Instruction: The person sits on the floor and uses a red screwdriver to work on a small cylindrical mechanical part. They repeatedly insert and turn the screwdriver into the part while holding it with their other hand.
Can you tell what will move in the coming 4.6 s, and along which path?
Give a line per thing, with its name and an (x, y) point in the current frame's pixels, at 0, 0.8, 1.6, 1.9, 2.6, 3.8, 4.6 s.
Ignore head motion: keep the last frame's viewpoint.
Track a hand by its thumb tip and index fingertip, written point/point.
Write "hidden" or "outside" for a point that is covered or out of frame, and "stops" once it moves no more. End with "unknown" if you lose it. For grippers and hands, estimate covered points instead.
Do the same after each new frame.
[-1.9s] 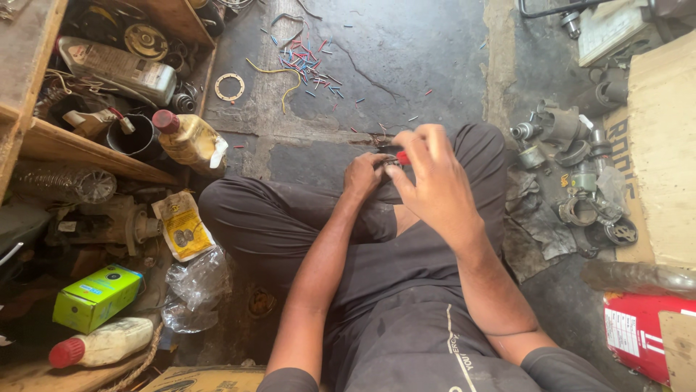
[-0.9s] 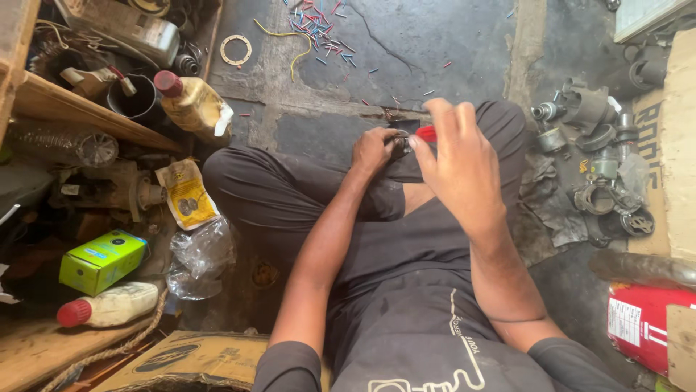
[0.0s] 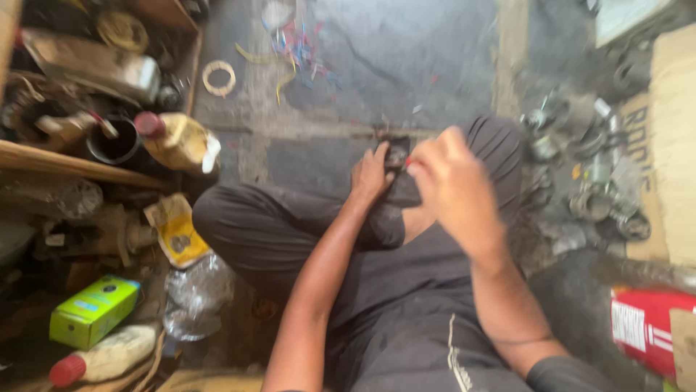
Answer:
red-handled screwdriver: (409, 162) (459, 107) (461, 133) (469, 136) (451, 147) (452, 155) (460, 163)
cylindrical mechanical part with black base: (395, 156) (391, 150) (383, 174) (377, 177) (392, 159) stops
left hand: (393, 177)/(385, 143) (387, 175)/(385, 139) (387, 190)/(385, 162) (378, 192)/(378, 168) (394, 174)/(391, 147) stops
right hand: (409, 167)/(416, 158) (457, 108)/(467, 93) (477, 122)/(491, 113) (486, 132)/(500, 125) (461, 150)/(475, 137) (451, 160)/(473, 146) (463, 160)/(492, 157)

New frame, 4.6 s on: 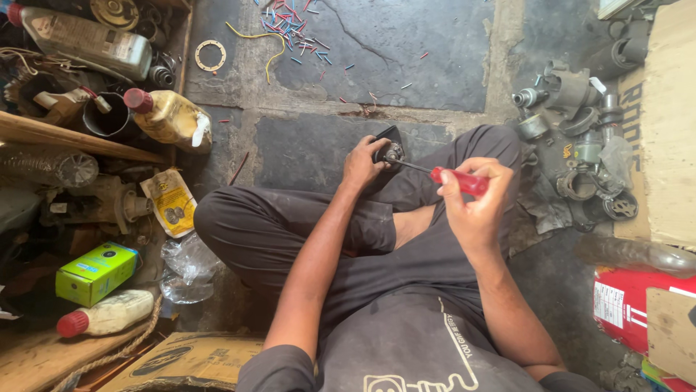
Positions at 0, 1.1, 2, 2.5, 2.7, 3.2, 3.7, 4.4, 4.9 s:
red-handled screwdriver: (443, 176) (414, 184) (419, 174) (420, 174) (415, 179) (423, 169) (428, 156) (416, 159) (436, 145)
left hand: (388, 166)/(387, 140) (379, 162)/(389, 141) (375, 156)/(385, 136) (377, 152)/(386, 132) (377, 152)/(386, 132) stops
right hand: (446, 174)/(475, 173) (416, 200)/(421, 185) (408, 183)/(434, 169) (414, 173)/(433, 169) (413, 193)/(418, 180) (420, 178)/(440, 158) (426, 163)/(453, 148) (414, 170)/(421, 164) (432, 151)/(450, 132)

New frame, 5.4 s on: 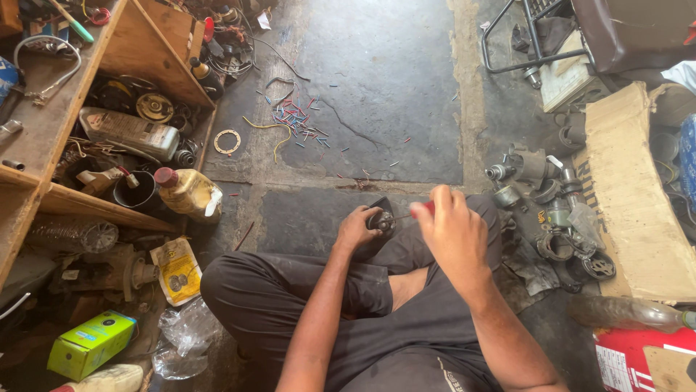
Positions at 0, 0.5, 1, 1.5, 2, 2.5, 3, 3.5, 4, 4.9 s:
red-handled screwdriver: (418, 211) (412, 217) (415, 220) (410, 224) (410, 223) (417, 221) (414, 223) (396, 226) (426, 214) (421, 219)
cylindrical mechanical part with black base: (382, 220) (382, 220) (383, 220) (384, 220) (384, 219) (386, 221) (382, 205) (384, 210) stops
left hand: (381, 234)/(379, 209) (381, 234)/(379, 209) (381, 233)/(380, 209) (383, 233)/(381, 209) (383, 234)/(381, 210) (383, 235)/(382, 210) (394, 235)/(395, 218) (378, 228)/(374, 215) (377, 218)/(374, 212) (379, 218)/(375, 213)
right hand: (416, 208)/(434, 202) (409, 212)/(422, 206) (418, 221)/(418, 214) (413, 228)/(416, 225) (410, 231)/(415, 217) (424, 228)/(418, 218) (414, 235)/(410, 227) (384, 234)/(383, 222) (413, 215)/(417, 207) (409, 220)/(414, 211)

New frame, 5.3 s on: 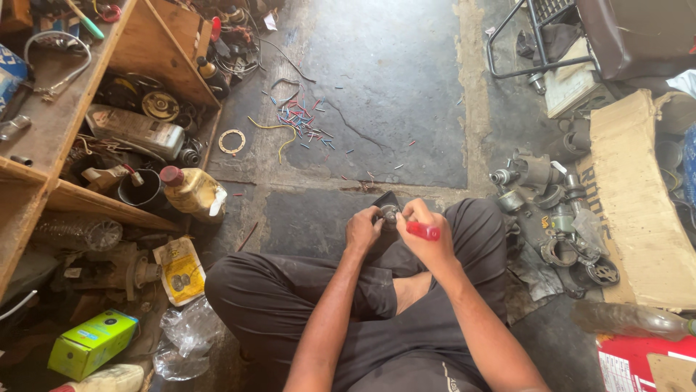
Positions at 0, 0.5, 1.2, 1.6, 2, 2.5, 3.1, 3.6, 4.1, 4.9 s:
red-handled screwdriver: (415, 228) (421, 217) (428, 217) (432, 219) (425, 213) (437, 236) (436, 241) (430, 233) (431, 230) (434, 229)
right hand: (397, 215)/(407, 212) (402, 208)/(410, 206) (404, 208)/(411, 207) (407, 207)/(416, 210) (403, 215)/(410, 210) (412, 218)/(419, 223) (411, 225)/(419, 232) (409, 222)/(417, 221) stops

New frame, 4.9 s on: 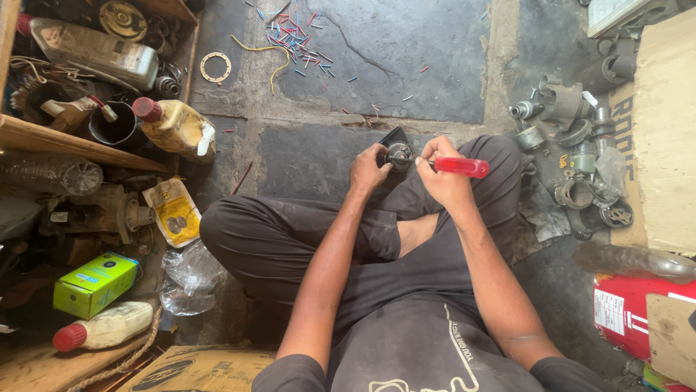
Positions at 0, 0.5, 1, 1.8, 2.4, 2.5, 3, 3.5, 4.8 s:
red-handled screwdriver: (444, 164) (437, 169) (437, 169) (423, 167) (434, 172) (440, 174) (465, 157) (463, 161) (455, 173)
left hand: (391, 164)/(385, 150) (391, 164)/(385, 152) (395, 165)/(390, 153) (399, 160)/(389, 144) (396, 171)/(394, 134) (402, 172)/(397, 133) (393, 178)/(399, 141) (394, 176)/(393, 135) (396, 177)/(395, 137)
right hand: (419, 159)/(427, 155) (414, 161)/(425, 153) (411, 161)/(422, 152) (431, 181)/(426, 167) (421, 182)/(445, 167) (431, 176)/(451, 171) (467, 141)/(497, 140) (468, 170)/(476, 148) (460, 176)/(469, 167)

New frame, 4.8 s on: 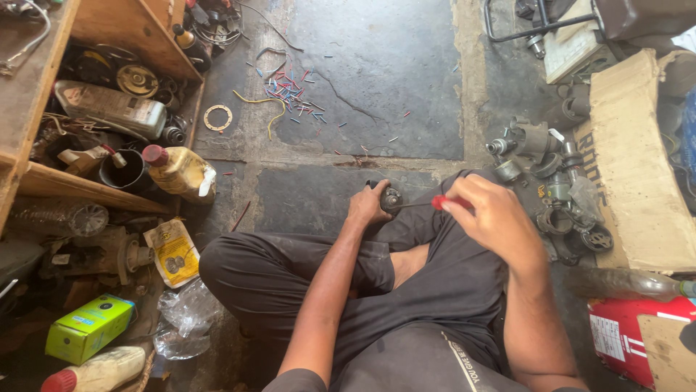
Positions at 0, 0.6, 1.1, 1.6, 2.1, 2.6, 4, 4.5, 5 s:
red-handled screwdriver: (439, 203) (447, 201) (417, 181) (422, 181) (428, 180) (420, 181) (429, 169) stops
cylindrical mechanical part with black base: (389, 198) (389, 196) (373, 188) stops
left hand: (391, 218)/(388, 182) (390, 218)/(388, 180) (381, 208)/(366, 172) (382, 208)/(366, 171) stops
right hand: (443, 206)/(451, 197) (452, 195)/(460, 194) (422, 180)/(428, 174) (427, 172)/(437, 158) (433, 178)/(440, 169) (429, 178)/(435, 180) (474, 147)/(447, 153) (479, 142)/(442, 156) (475, 136)/(439, 164)

